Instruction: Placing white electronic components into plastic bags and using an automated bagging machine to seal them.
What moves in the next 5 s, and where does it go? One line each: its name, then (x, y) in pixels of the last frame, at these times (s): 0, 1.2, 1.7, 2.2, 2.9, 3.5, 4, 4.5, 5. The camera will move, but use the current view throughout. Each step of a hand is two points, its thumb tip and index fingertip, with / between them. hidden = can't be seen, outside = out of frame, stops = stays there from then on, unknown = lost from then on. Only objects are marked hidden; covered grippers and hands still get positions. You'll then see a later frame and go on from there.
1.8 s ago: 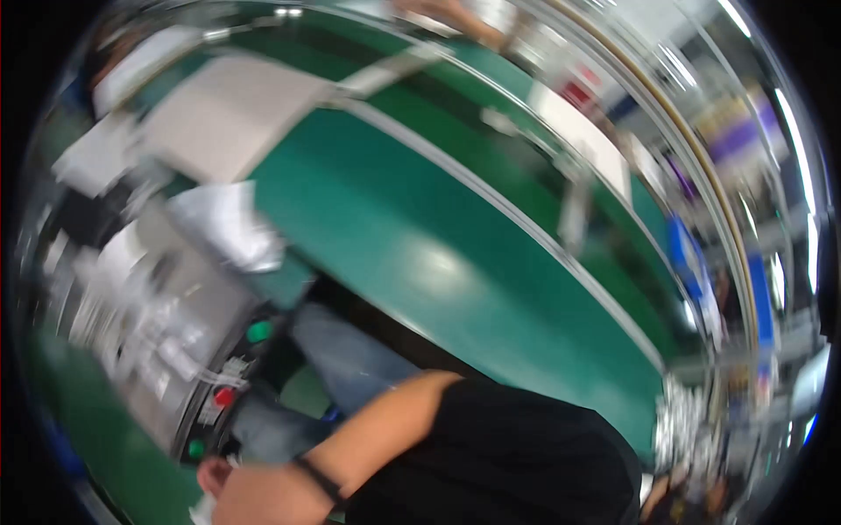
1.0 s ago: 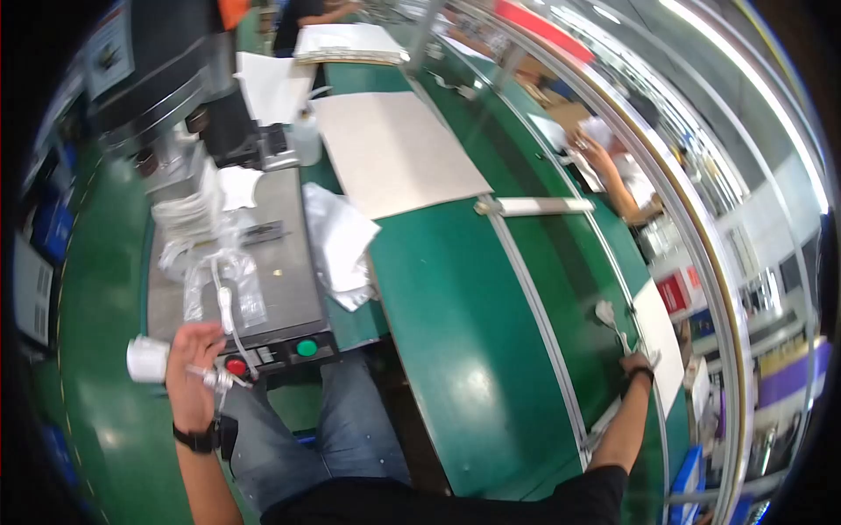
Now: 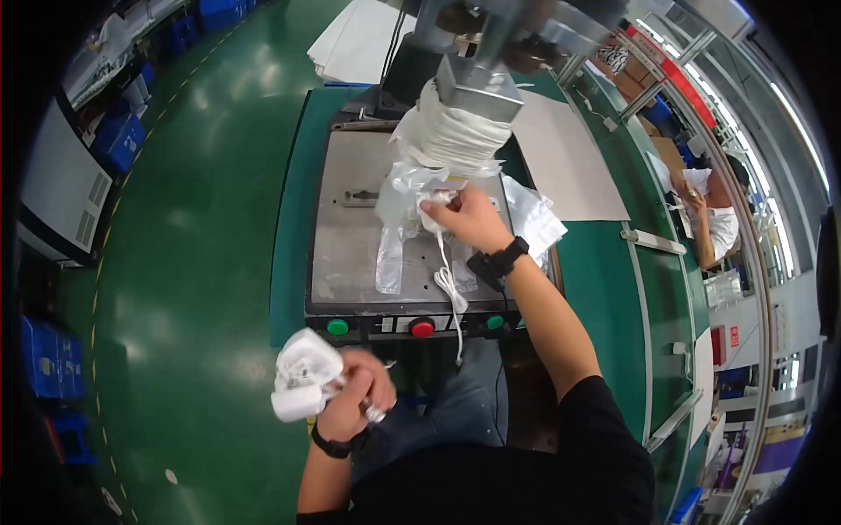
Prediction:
bunch of white power adapters: (306, 377) (249, 341) (323, 392) (308, 284) (359, 241) (282, 396) (278, 359) (324, 373) (329, 331)
white power adapter with cord: (679, 349) (679, 349) (679, 349) (704, 352) (475, 201) (438, 208) stops
white power adapter with cord: hidden (683, 349) (683, 349) (683, 349) (683, 349) (683, 349) (683, 349) (676, 366) (672, 377)
left hand: (359, 365)/(376, 374) (295, 323)/(306, 320) (331, 375)/(366, 352) (337, 266)/(355, 243) (407, 241)/(431, 242) (308, 395)/(340, 396) (304, 336)/(330, 340) (303, 402)/(352, 390) (350, 325)/(377, 272)
right hand: (432, 207)/(438, 189) (482, 323)/(474, 324) (693, 381)/(696, 377) (698, 352)/(696, 347) (484, 218)/(479, 229) (419, 224)/(432, 195) (509, 321)/(496, 339) (697, 324)/(676, 336) (676, 377)/(680, 371)

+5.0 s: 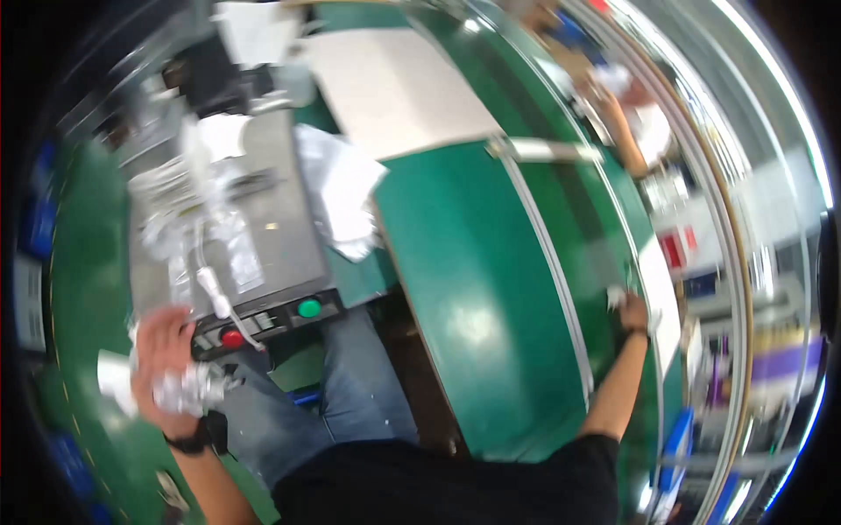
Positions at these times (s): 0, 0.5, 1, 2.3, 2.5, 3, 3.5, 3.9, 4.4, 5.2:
bunch of white power adapters: (125, 378) (145, 274) (149, 404) (128, 431) (135, 440) (133, 362) (125, 315) (126, 321) (151, 266) (178, 453)
white power adapter with cord: (616, 298) (631, 294) (205, 201) (195, 213) (195, 213) (195, 213) (195, 213) (195, 213) (199, 214) hidden
white power adapter with cord: hidden hidden hidden (627, 221) (627, 221) (627, 221) (601, 204) (625, 186) (316, 352) (204, 200)
left hand: (136, 368)/(155, 306) (180, 251)/(205, 233) (174, 407)/(178, 366) (147, 400)/(149, 375) (161, 417)/(162, 385) (153, 343)/(167, 321) (144, 291)/(160, 277) (145, 294)/(166, 274) (190, 233)/(203, 233) (194, 445)/(206, 440)
right hand: (620, 299)/(624, 291) (619, 326)/(617, 294) (205, 213)/(221, 221) (208, 405)/(214, 382) (183, 493)/(186, 459) (607, 219)/(613, 211) (588, 218)/(597, 209) (607, 202)/(605, 201) (370, 338)/(356, 306) (210, 226)/(221, 201)

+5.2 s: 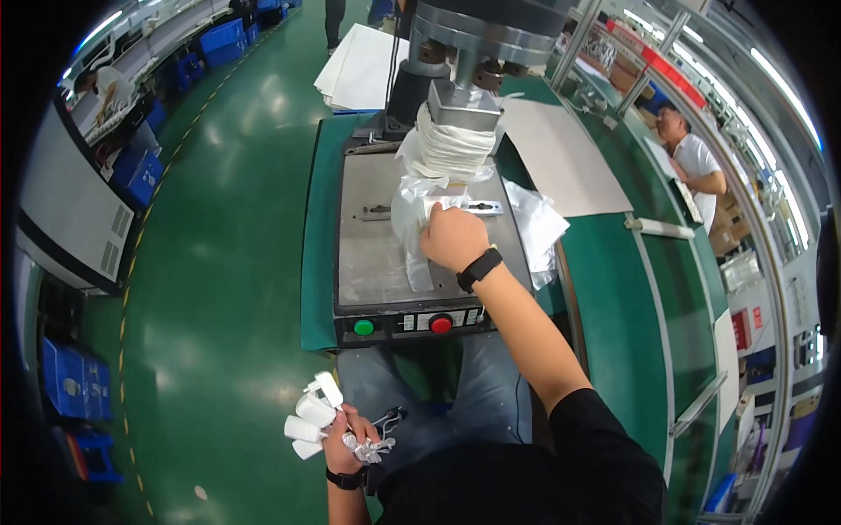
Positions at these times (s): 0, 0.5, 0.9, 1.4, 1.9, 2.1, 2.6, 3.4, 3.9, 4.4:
bunch of white power adapters: (313, 417) (320, 347) (324, 355) (323, 348) (338, 350) (347, 357) (332, 425) (446, 422) (636, 489) (539, 456)
white power adapter with cord: (444, 206) (440, 209) (440, 209) (440, 209) (440, 209) (440, 209) (432, 225) hidden hidden hidden
left hand: (338, 413)/(354, 411) (333, 326)/(349, 328) (336, 327)/(351, 328) (335, 326)/(348, 329) (327, 326)/(340, 327) (319, 333)/(330, 330) (337, 378)/(359, 374) (346, 376)/(373, 332) (320, 330)/(345, 242) (355, 392)/(358, 329)
right hand: (432, 229)/(441, 213) (493, 255)/(501, 264) (498, 314)/(501, 324) (499, 311)/(500, 318) (494, 312)/(496, 316) (496, 315)/(497, 317) (419, 253)/(435, 242) (368, 402)/(365, 383) (381, 424)/(388, 377) (409, 424)/(396, 384)

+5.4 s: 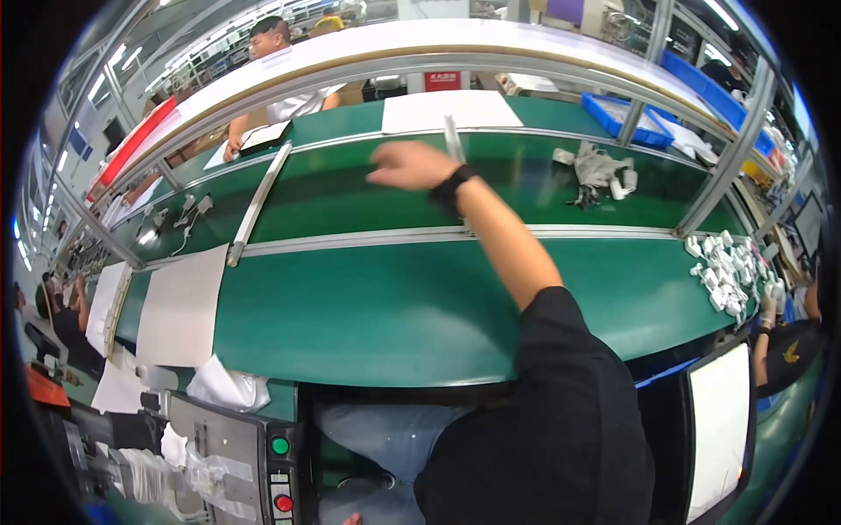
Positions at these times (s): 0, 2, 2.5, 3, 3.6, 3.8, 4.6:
left hand: outside/(350, 523) (438, 509)/outside (430, 504)/outside (424, 511)/outside (429, 512)/outside (432, 514)/outside (432, 507)/outside

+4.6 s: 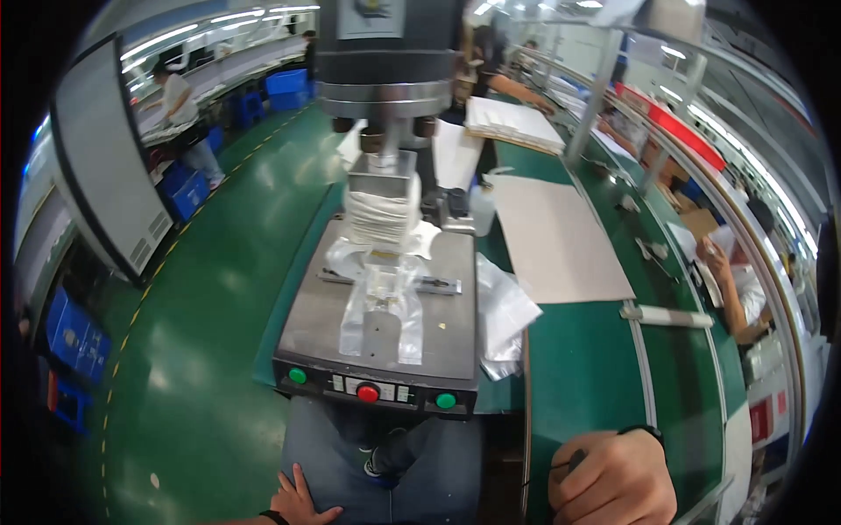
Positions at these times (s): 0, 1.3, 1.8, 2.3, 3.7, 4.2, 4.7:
left hand: (347, 519)/(293, 475) (317, 518)/(284, 481) outside/(281, 485) (307, 524)/(314, 499) (330, 518)/(297, 475) (344, 521)/(315, 474) (325, 516)/(334, 493)

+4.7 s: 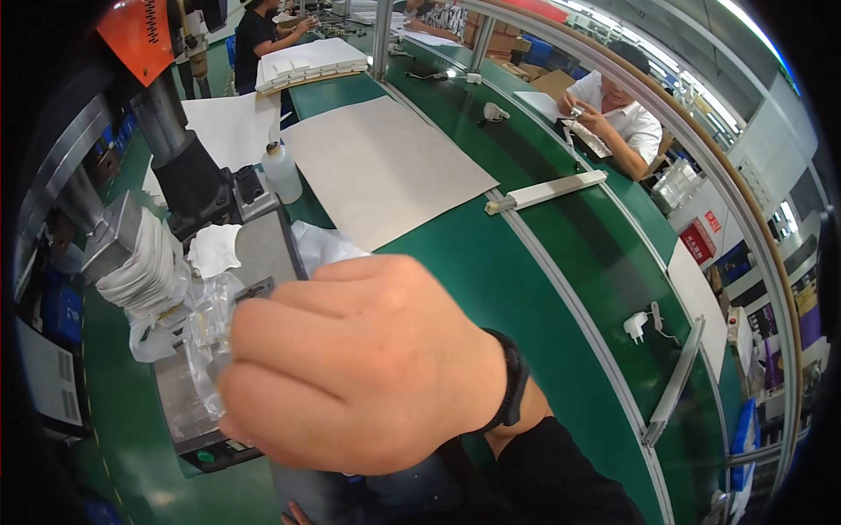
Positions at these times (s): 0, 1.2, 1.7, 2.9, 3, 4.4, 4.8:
white power adapter with cord: (636, 324) (636, 324) (636, 324) (636, 324) (636, 324) (720, 349) (638, 442)
left hand: outside/(318, 516) outside/(303, 516) outside/(283, 506) (317, 523)/(264, 507) (320, 524)/(270, 506) (200, 360)/(225, 351) (197, 350)/(219, 345)
right hand: (259, 393)/(293, 366) (294, 446)/(311, 407) (296, 476)/(285, 436) outside/(325, 490) (305, 524)/(324, 486) (729, 370)/(735, 343) outside/(634, 455)

